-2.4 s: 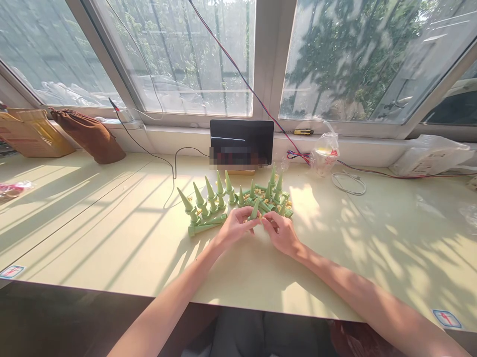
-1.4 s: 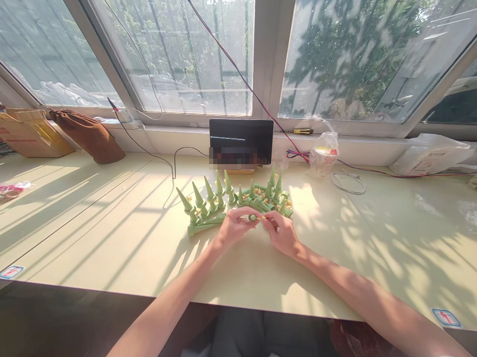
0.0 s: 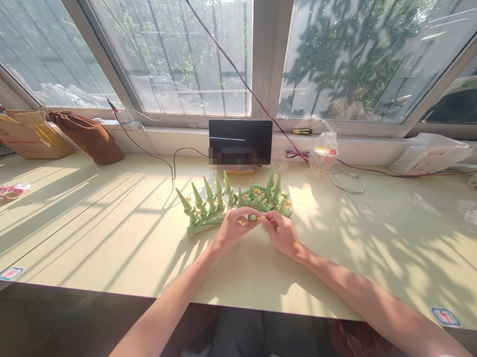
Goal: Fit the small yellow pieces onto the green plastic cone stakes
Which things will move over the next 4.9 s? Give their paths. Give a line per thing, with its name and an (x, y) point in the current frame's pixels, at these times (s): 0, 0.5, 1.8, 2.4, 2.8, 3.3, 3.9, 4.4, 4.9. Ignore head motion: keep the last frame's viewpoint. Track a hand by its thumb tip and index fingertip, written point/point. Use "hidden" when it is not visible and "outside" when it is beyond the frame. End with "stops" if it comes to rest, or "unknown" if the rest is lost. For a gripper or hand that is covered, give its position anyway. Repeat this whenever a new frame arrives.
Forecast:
right hand: (263, 219)/(263, 221) (264, 219)/(263, 222) (265, 219)/(266, 228) (267, 219)/(266, 227) (267, 219)/(271, 230) stops

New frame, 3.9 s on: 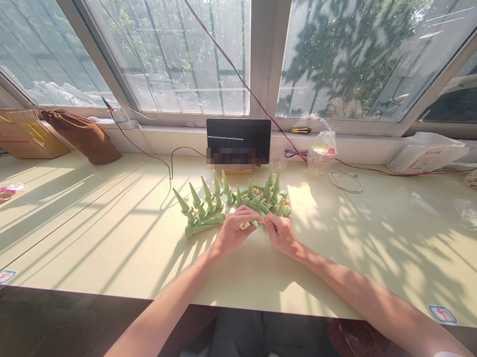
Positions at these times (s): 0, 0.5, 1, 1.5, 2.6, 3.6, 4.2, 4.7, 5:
green plastic cone stake: (253, 222) (254, 223) (255, 222) (243, 205) (243, 212) hidden hidden hidden hidden
left hand: (260, 224)/(267, 221) (260, 224)/(267, 221) (259, 224)/(265, 222) (254, 212)/(252, 211) (249, 209)/(250, 212) (241, 205)/(243, 203) (197, 231)/(201, 227) (194, 239)/(199, 235) (202, 238)/(205, 234)
right hand: (266, 218)/(270, 230) (266, 218)/(272, 230) (264, 217)/(270, 229) (265, 215)/(271, 229) (259, 223)/(267, 236) (259, 224)/(267, 236) (257, 227)/(254, 231) (256, 232)/(246, 229) (254, 235)/(243, 226)

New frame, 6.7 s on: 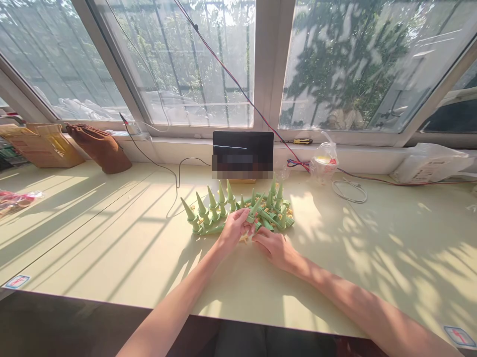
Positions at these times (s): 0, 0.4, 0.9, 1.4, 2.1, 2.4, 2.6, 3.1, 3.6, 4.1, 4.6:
small yellow plastic piece: hidden (244, 240) (244, 240) (246, 242) (255, 237) (269, 221) (268, 219) (265, 220) (265, 222) stops
left hand: (252, 210)/(255, 218) (251, 210)/(254, 217) (248, 207)/(251, 214) (249, 207)/(250, 215) (251, 211)/(253, 215) (253, 212)/(256, 216) (255, 214)/(258, 218) (259, 217)/(262, 221) (261, 219)/(264, 222) (261, 221)/(261, 222) (262, 224)/(259, 223)

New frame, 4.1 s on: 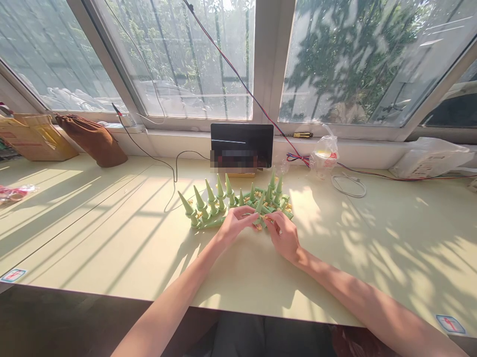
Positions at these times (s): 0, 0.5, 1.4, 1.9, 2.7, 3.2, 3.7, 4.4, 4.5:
right hand: (268, 220)/(264, 220) (268, 220)/(264, 221) (269, 219)/(266, 219) (266, 221)/(262, 211) (267, 219)/(264, 214) (267, 219)/(263, 221) (269, 219)/(268, 229) (266, 219)/(266, 215) (265, 220)/(265, 215)

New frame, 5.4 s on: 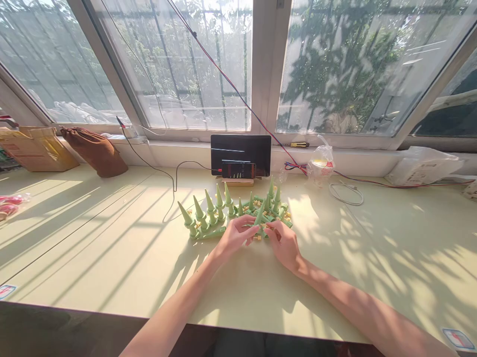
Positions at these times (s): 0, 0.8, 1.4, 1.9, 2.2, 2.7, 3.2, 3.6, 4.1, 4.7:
right hand: (268, 229)/(266, 230) (270, 226)/(275, 239) (266, 229)/(264, 225) (268, 228)/(264, 226) (269, 228)/(266, 230) (270, 228)/(268, 237) (267, 228)/(265, 226) (266, 229)/(266, 227) (267, 228)/(267, 228) (269, 228)/(269, 232)

